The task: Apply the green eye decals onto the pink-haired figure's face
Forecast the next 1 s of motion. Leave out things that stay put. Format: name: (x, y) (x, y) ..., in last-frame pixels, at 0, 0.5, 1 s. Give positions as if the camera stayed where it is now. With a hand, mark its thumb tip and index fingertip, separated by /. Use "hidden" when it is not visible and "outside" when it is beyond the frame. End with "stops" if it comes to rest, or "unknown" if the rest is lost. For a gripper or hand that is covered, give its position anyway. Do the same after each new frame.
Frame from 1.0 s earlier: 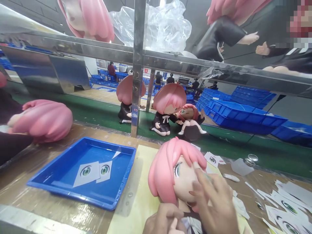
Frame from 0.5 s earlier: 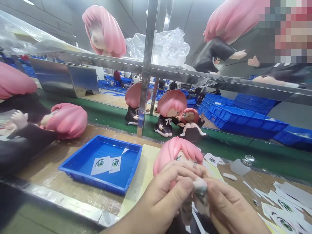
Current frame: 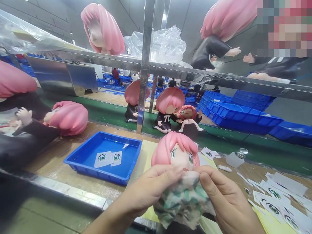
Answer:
white wiping cloth with green stains: (184, 198) (176, 194) (153, 193)
left hand: (188, 167)/(186, 186) (179, 163)/(176, 170) (160, 161)/(156, 168)
right hand: (198, 173)/(188, 182) (191, 177)/(183, 184) (162, 165)/(155, 169)

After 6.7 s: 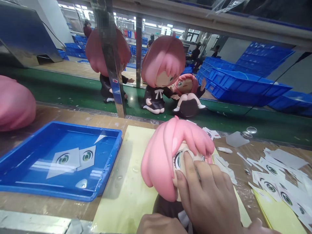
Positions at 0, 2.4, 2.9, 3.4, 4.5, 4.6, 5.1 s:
white wiping cloth with green stains: (197, 170) hidden (183, 166) hidden (202, 194) (204, 196) (210, 231)
left hand: (205, 221)/(199, 200) (198, 162)/(202, 169) unknown

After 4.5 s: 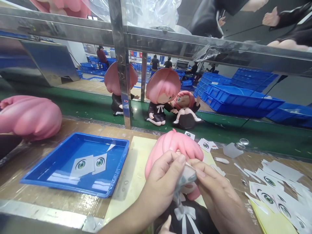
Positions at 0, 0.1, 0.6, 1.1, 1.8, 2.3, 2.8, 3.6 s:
white wiping cloth with green stains: (185, 181) (185, 181) (186, 198) (180, 192) (171, 196) (187, 191) (244, 149) (217, 171)
left hand: (187, 154)/(183, 169) (188, 155)/(183, 171) (185, 159)/(176, 178) (191, 170)/(179, 189) (183, 171)/(168, 182) (184, 177)/(181, 185) (230, 165)/(223, 181) (217, 157)/(208, 167)
right hand: (196, 170)/(186, 173) (196, 167)/(183, 171) (196, 165)/(190, 180) (184, 180)/(177, 180) (184, 179)/(176, 178) (197, 176)/(185, 181) (255, 145)/(242, 149) (225, 166)/(211, 165)

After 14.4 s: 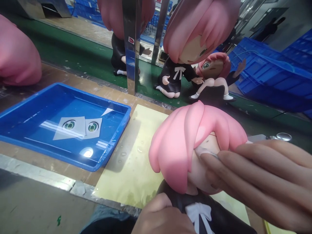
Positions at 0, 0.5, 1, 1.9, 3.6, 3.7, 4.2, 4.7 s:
white wiping cloth with green stains: (205, 152) (210, 155) hidden hidden hidden hidden hidden hidden
right hand: (209, 167)/(209, 169) (216, 191)/(213, 170) unknown

